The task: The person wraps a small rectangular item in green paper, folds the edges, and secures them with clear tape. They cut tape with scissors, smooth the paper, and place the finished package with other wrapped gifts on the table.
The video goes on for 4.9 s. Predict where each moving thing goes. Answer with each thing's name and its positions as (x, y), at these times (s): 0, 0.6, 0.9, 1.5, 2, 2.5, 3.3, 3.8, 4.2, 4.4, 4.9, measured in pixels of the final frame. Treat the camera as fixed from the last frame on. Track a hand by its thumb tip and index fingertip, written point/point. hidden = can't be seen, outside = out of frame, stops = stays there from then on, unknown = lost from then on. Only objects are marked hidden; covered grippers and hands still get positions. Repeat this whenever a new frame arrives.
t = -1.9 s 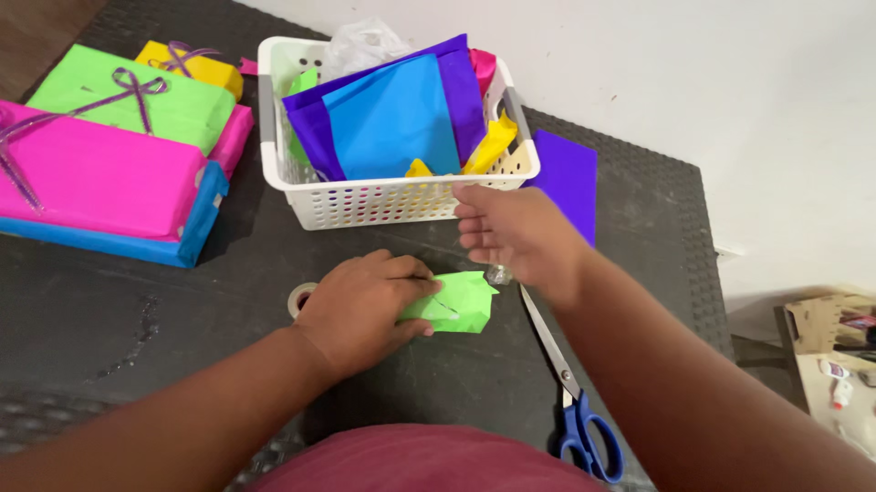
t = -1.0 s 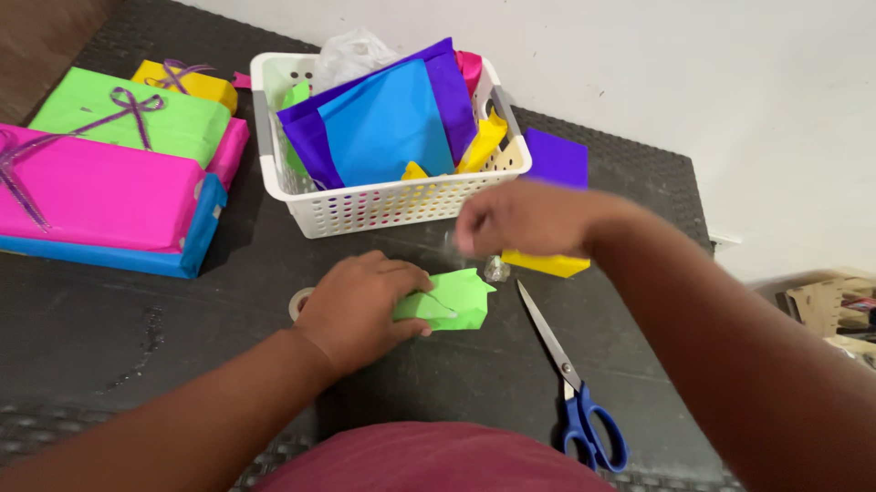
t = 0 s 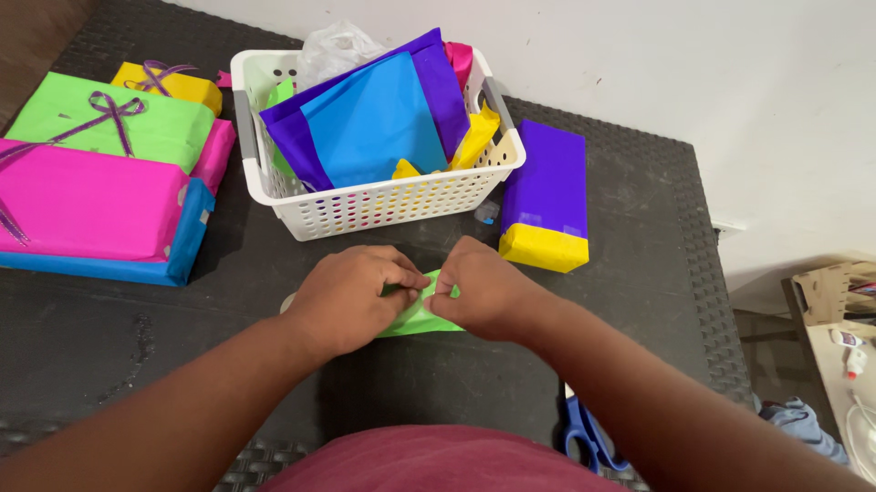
small green paper-wrapped box: (422, 309) (440, 301) (459, 321) (482, 311) (493, 280) (457, 309) (466, 313) (466, 322) (432, 305) (430, 310) (469, 291)
left hand: (409, 297)/(421, 287) (417, 303)/(429, 260) (430, 333)/(440, 299) (438, 345)/(461, 290) (475, 312)/(433, 228) (419, 328)/(441, 248) (422, 336)/(458, 252) (438, 336)/(463, 256) (418, 249)/(448, 228) (416, 265)/(470, 201) (456, 287)/(460, 214)
right hand: (434, 309)/(450, 304) (476, 282)/(482, 271) (502, 327)/(494, 303) (536, 323)/(547, 294) (521, 302)/(546, 259) (498, 350)/(476, 289) (491, 302)/(484, 251) (465, 280)/(451, 273) (473, 274)/(445, 266) (470, 274)/(445, 265) (484, 267)/(478, 239)

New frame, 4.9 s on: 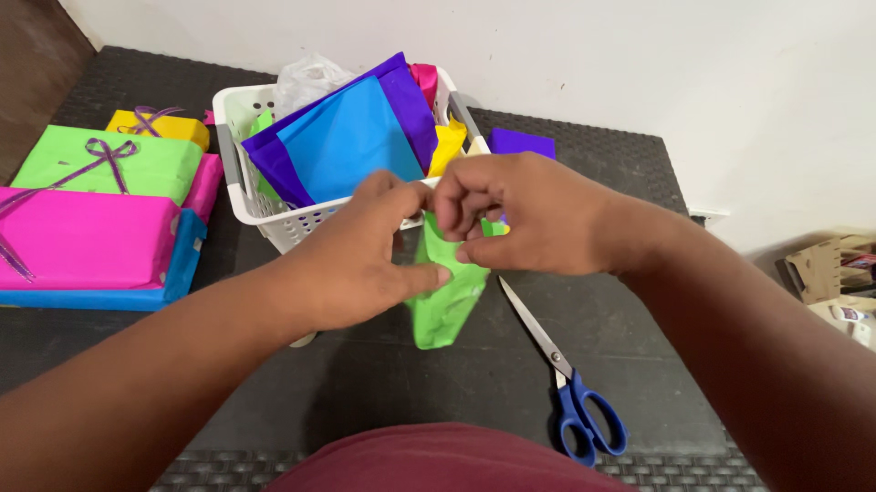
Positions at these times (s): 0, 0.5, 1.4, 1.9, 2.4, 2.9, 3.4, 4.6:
small green paper-wrapped box: (449, 284) (368, 307) (351, 285) (399, 264) (439, 287) (434, 293) (425, 314) (446, 334)
roll of clear tape: (302, 339) (302, 339) (302, 339) (302, 339) (302, 339) (302, 339) hidden (348, 311)
left hand: (437, 283)/(438, 215) (357, 270)/(334, 274) (292, 258)/(299, 273) (361, 244)/(357, 260) (430, 298)/(425, 314) (432, 331)/(418, 347) (400, 302)/(384, 317) (354, 330)/(327, 259)
right hand: (458, 259)/(450, 233) (422, 177)/(419, 163) (372, 186)/(381, 178) (462, 229)/(470, 220) (472, 286)/(481, 277) (458, 337)/(472, 320) (423, 442)/(410, 337) (468, 344)/(468, 306)

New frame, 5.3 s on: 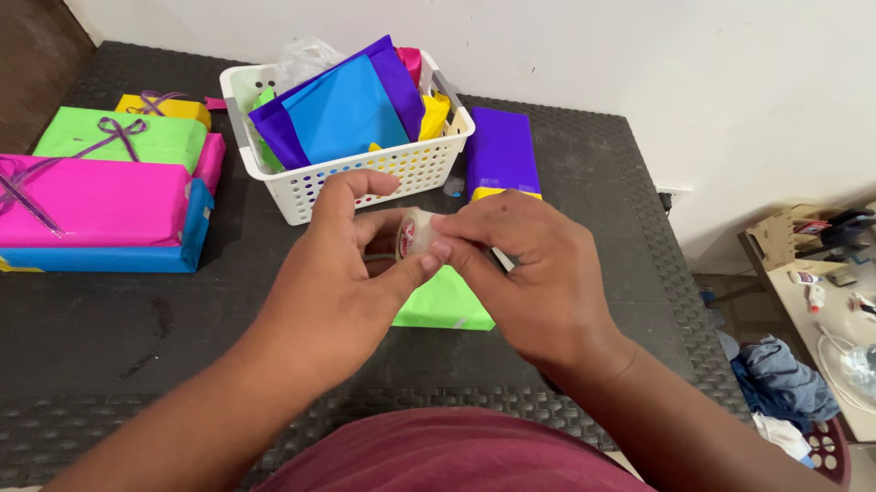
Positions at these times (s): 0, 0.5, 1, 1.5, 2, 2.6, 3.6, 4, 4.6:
roll of clear tape: (420, 238) (402, 232) (352, 218) (343, 207) (385, 202) (464, 205) (474, 196) (465, 199) (465, 200)
left hand: (437, 255)/(395, 191) (419, 253)/(411, 196) (371, 248)/(372, 186) (358, 240)/(363, 177) (395, 235)/(393, 177) (466, 242)/(458, 184) (480, 236)/(471, 171) (474, 232)/(466, 176) (474, 233)/(469, 178)
right hand: (445, 243)/(445, 221) (441, 247)/(437, 212) (397, 238)/(410, 223) (390, 232)/(399, 208) (452, 191)/(423, 203) (508, 197)/(474, 200) (514, 194)/(478, 185) (504, 202)/(478, 198) (498, 215)/(473, 205)

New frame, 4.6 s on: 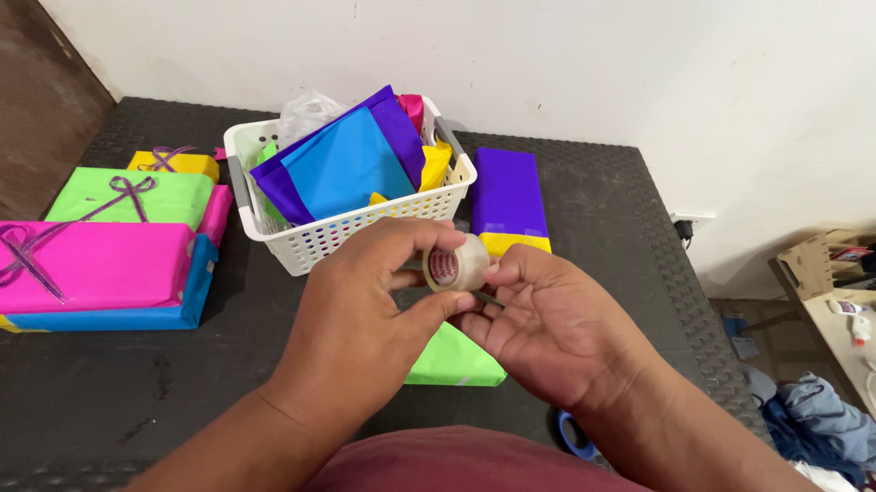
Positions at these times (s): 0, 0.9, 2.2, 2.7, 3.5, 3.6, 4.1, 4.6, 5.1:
roll of clear tape: (456, 262) (441, 261) (407, 272) (398, 278) (435, 303) (444, 303) (490, 355) (484, 370) (465, 377)
blue-handled scissors: (569, 422) (569, 422) (569, 422) (569, 422) (569, 422) (569, 422) (569, 422) (563, 366) (587, 367)
left hand: (464, 297)/(459, 241) (453, 287)/(439, 235) (412, 262)/(412, 248) (378, 244)/(401, 258) (421, 300)/(449, 301) (430, 297)/(457, 309) (481, 358)/(522, 275) (484, 378)/(506, 282) (470, 385)/(491, 285)
right hand: (494, 271)/(470, 259) (485, 266)/(487, 259) (480, 279)/(482, 270) (476, 277)/(477, 271) (538, 207)/(540, 208) (549, 200)/(550, 200) (535, 231)/(532, 226) (564, 412)/(583, 387) (621, 399)/(616, 404)

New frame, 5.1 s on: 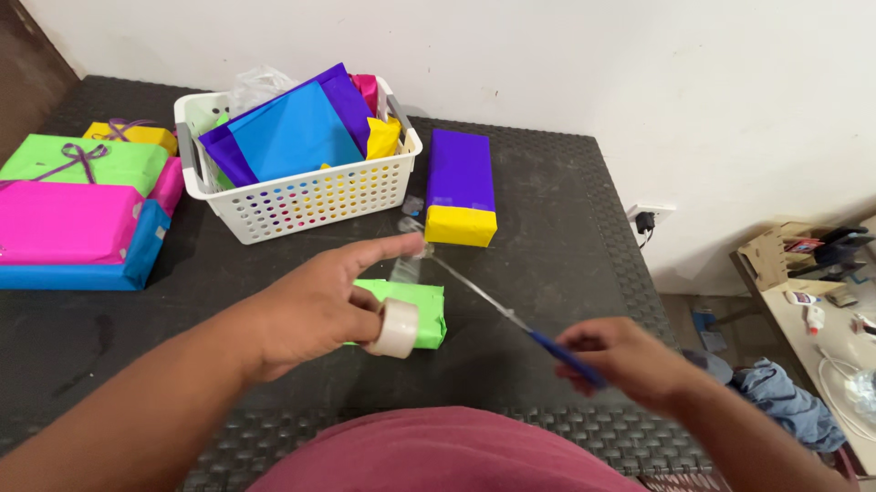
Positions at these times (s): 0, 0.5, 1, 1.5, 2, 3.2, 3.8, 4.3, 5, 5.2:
roll of clear tape: (393, 328) (387, 347) (381, 346) (371, 338) (349, 357) (334, 253) (344, 275) (393, 280) (409, 303) (400, 307)
blue-handled scissors: (520, 324) (523, 341) (511, 331) (508, 308) (490, 328) stops
left hand: (393, 331)/(423, 245) (383, 347)/(420, 260) (371, 341)/(409, 243) (357, 337)/(377, 218) (328, 357)/(343, 195) (320, 256)/(278, 125) (328, 271)/(330, 131) (379, 276)/(383, 186) (393, 304)/(428, 253) (390, 301)/(418, 250)
right hand: (563, 361)/(561, 369) (600, 371)/(579, 370) (581, 363)/(564, 360) (532, 356)/(536, 323) (390, 243)/(386, 235) (434, 258)/(439, 245) (391, 239)/(380, 240) (413, 257)/(417, 256) (432, 255)/(434, 252) (445, 254)/(454, 237)

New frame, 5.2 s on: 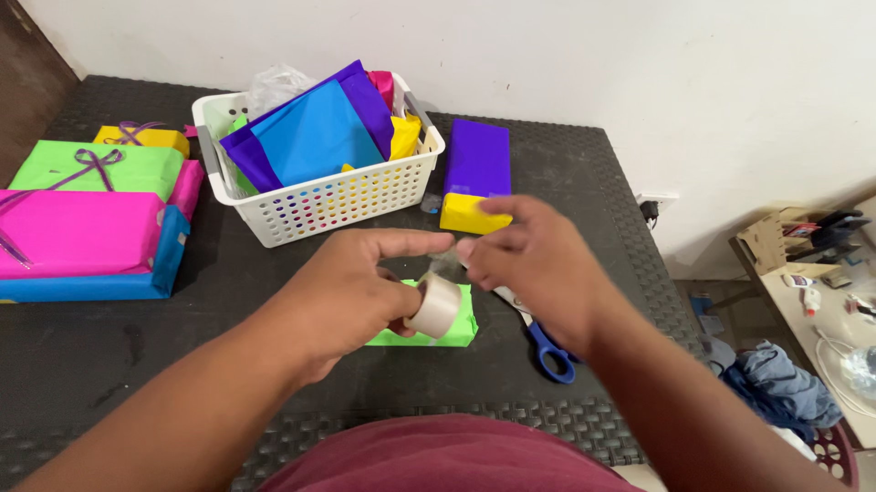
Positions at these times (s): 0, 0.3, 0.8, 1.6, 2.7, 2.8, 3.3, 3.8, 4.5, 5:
roll of clear tape: (433, 306) (385, 296) (362, 302) (376, 342) (396, 339) (402, 335) (380, 318) (364, 251) (345, 248) (336, 257)
blue-handled scissors: (530, 320) (530, 320) (538, 308) (515, 349) (531, 320) stops
white plastic basket of wrapping paper: (318, 160) (318, 160) (318, 160) (318, 160) (318, 160) (318, 160) (318, 160) (318, 160) (318, 160) (336, 162)
left hand: (425, 301)/(448, 248) (367, 301)/(395, 241) (347, 310)/(374, 246) (372, 340)/(394, 255) (385, 332)/(370, 271) (390, 325)/(373, 265) (370, 309)/(357, 244) (341, 254)/(352, 261) (340, 214)/(349, 245) (332, 229)/(338, 259)
right hand: (474, 251)/(480, 233) (557, 351)/(563, 340) (557, 346)/(560, 349) (603, 378)/(570, 369) (470, 293)/(447, 300) (438, 295)/(419, 297) (401, 276)/(400, 245) (385, 202)/(404, 157) (335, 179)/(325, 151) (334, 215)/(339, 191)

